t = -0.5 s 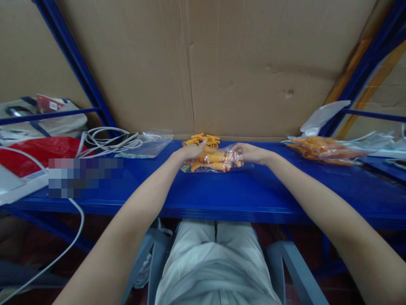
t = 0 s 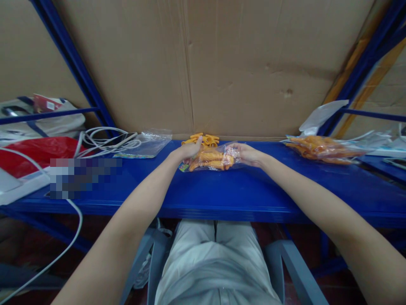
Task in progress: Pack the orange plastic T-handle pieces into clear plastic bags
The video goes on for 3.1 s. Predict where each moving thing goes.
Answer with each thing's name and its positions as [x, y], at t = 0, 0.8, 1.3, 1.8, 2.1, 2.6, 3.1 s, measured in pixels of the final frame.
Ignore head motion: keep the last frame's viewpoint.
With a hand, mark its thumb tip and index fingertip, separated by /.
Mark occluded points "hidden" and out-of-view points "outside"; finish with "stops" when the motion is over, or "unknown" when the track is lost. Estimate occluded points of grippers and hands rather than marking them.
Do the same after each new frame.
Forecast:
clear plastic bag full of orange pieces: [212, 158] [214, 159] [215, 167] [220, 169] [220, 169] [220, 169] [217, 168]
left hand: [204, 137]/[199, 158] [208, 148]/[208, 146] [207, 141]/[204, 151] [211, 150]/[209, 152] [206, 151]/[205, 149] [207, 154]/[207, 150] [200, 152]/[205, 156]
right hand: [226, 157]/[226, 150] [231, 144]/[235, 156] [239, 145]/[241, 147] [235, 154]/[240, 154] [239, 154]/[241, 152] [236, 155]/[235, 152] [237, 151]/[238, 155]

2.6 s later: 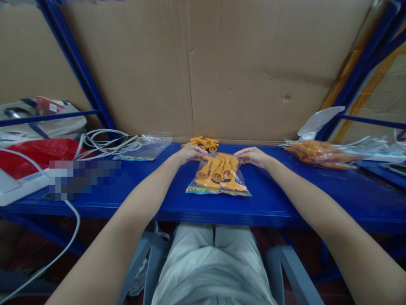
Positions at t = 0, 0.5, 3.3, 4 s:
clear plastic bag full of orange pieces: [219, 173] [216, 171] [322, 141] [315, 139]
left hand: [207, 157]/[207, 154] [199, 155]/[204, 159] [193, 150]/[194, 149] [178, 155]/[172, 151]
right hand: [235, 158]/[235, 155] [236, 155]/[237, 159] [296, 134]/[303, 130] [203, 134]/[201, 129]

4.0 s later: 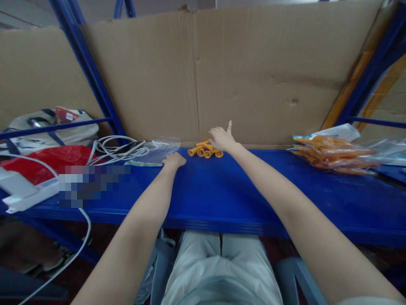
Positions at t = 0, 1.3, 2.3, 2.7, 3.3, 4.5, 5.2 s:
clear plastic bag with colorful header: [154, 152] [179, 154] [189, 160] [192, 158] [193, 157] [197, 156] [206, 154]
bunch of orange T-handle pieces: [206, 150] [267, 153] [272, 155] stops
orange T-handle piece: hidden hidden hidden hidden [244, 151] [233, 153] [229, 156]
left hand: [184, 159]/[178, 155] [193, 165]/[196, 162] [208, 157]/[200, 159] [209, 160]/[197, 159] [201, 161]/[210, 149] [209, 162]/[218, 157] [209, 163]/[226, 151]
right hand: [210, 139]/[207, 134] [244, 154]/[247, 153] [250, 154]/[250, 152] [255, 153]/[249, 151] [248, 151]/[242, 153] [241, 155]/[237, 149] [228, 160]/[226, 155]

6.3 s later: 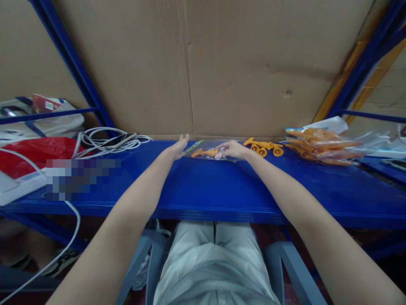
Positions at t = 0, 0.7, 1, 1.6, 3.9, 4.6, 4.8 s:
clear plastic bag with colorful header: [209, 151] [217, 153] [215, 150] [197, 146] [216, 152] [208, 147] [206, 147]
orange T-handle piece: [205, 153] [210, 154] [205, 153] [192, 149] hidden [199, 152] [196, 151]
orange T-handle piece: hidden hidden hidden hidden [215, 148] [201, 146] [199, 145]
left hand: [187, 135]/[188, 131] [205, 148]/[206, 146] [201, 145]/[200, 144] [189, 144]/[185, 143] unknown
right hand: [218, 156]/[212, 150] [216, 157]/[211, 148] [235, 141]/[230, 142] [259, 147]/[262, 145] [219, 149]/[219, 145] [251, 149]/[251, 146] [241, 148]/[243, 147]

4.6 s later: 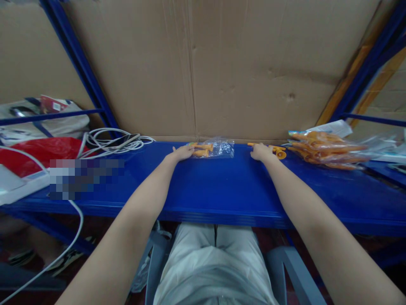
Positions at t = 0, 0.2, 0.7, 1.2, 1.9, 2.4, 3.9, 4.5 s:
clear plastic bag with colorful header: [210, 149] [208, 149] [200, 148] [200, 150] [207, 156] [206, 155] [216, 154] [215, 154]
orange T-handle piece: [200, 153] [198, 153] [191, 152] [191, 154] [197, 158] [199, 162] [210, 160] [209, 160]
orange T-handle piece: [203, 147] [201, 147] [193, 147] [193, 147] [204, 151] [209, 154] stops
orange T-handle piece: [255, 147] [250, 148] [240, 152] [236, 151] [225, 150] [222, 147] [222, 150] [221, 150]
left hand: [194, 147]/[195, 148] [192, 148]/[192, 148] [185, 152]/[187, 148] [192, 153]/[193, 149] [196, 156]/[203, 154] [200, 157]/[206, 155] [211, 155]/[209, 143] [211, 154]/[206, 142]
right hand: [253, 151]/[253, 148] [243, 151]/[245, 149] [248, 152]/[241, 147] [242, 154]/[241, 154] [232, 152]/[231, 152] [230, 149]/[229, 150] [228, 151]/[232, 147] [228, 154]/[229, 148]

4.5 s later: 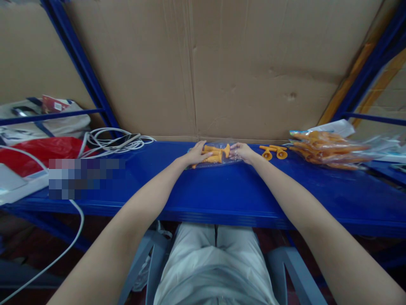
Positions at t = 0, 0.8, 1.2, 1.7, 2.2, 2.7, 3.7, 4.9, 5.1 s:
clear plastic bag with colorful header: [216, 153] [215, 154] [215, 156] [214, 156] [213, 156] [211, 153] [201, 151] [203, 150] [207, 151]
orange T-handle piece: [210, 159] [210, 159] [211, 160] [212, 162] [209, 161] [206, 159] [197, 156] [200, 156] [207, 156]
orange T-handle piece: [211, 152] [211, 151] hidden hidden hidden hidden hidden [201, 146] [205, 146]
orange T-handle piece: [221, 150] [220, 151] [221, 153] [219, 153] [217, 152] [216, 150] [205, 146] [207, 147] [213, 148]
orange T-handle piece: [268, 152] [268, 152] [268, 152] [268, 152] [268, 152] [268, 152] [234, 157] [221, 151] [226, 150]
left hand: [212, 153]/[207, 141] [210, 150]/[208, 149] [211, 150]/[209, 153] [211, 152]/[210, 154] [211, 150]/[212, 149] [207, 150]/[207, 151] [198, 148]/[198, 149] [196, 143]/[195, 144] [205, 149]/[203, 145]
right hand: [228, 153]/[230, 148] [225, 153]/[227, 150] [223, 159]/[221, 159] [226, 162]/[222, 159] [223, 162]/[216, 159] [235, 146]/[227, 141] [243, 154]/[235, 149] [229, 153]/[227, 152] [233, 153]/[231, 152]

